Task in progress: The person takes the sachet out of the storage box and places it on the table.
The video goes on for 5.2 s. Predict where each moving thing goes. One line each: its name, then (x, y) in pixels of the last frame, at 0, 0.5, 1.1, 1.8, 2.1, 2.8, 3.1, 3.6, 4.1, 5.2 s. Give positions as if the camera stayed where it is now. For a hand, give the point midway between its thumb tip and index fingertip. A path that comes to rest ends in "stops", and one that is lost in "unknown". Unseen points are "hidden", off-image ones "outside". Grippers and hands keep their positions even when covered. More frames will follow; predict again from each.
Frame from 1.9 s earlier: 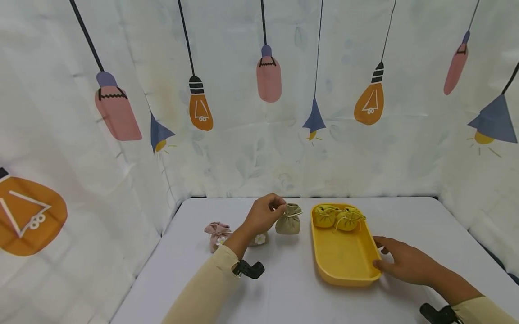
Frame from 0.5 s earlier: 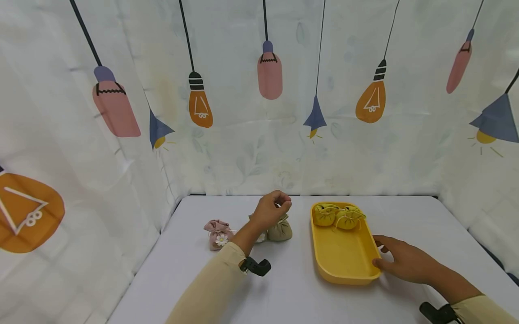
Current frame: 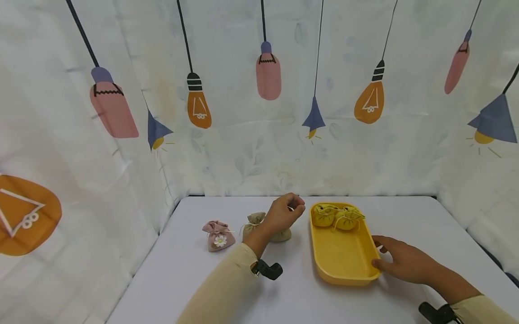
yellow drawstring sachet: (324, 216) (324, 216) (324, 216) (325, 217) (326, 218) (327, 225) (326, 223) (315, 222) (296, 226) (272, 233)
left hand: (297, 208) (307, 212) (310, 213) (313, 213) (316, 216) (316, 214) (316, 210) (307, 207) (289, 211) (261, 217)

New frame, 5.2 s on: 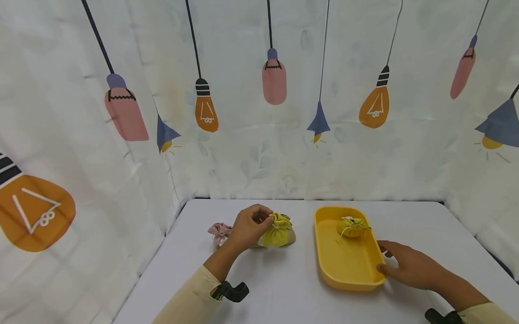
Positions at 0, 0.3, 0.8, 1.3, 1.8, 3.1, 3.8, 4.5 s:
yellow drawstring sachet: (277, 232) (271, 234) (264, 240) (256, 257) stops
left hand: (266, 219) (260, 222) (252, 227) (248, 228) (262, 226) (304, 228) (320, 230) (331, 231)

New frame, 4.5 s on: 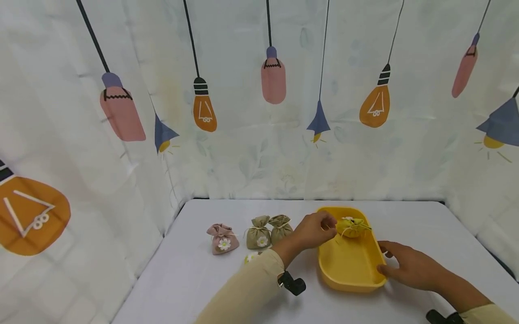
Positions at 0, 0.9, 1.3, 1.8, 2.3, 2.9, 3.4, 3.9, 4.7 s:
yellow drawstring sachet: (351, 228) (351, 228) (354, 228) (356, 228) (357, 228) (350, 237) (345, 236) (331, 228) (305, 230)
left hand: (331, 231) (338, 230) (341, 229) (347, 229) (347, 231) (344, 230) (338, 227) (325, 217) (296, 219)

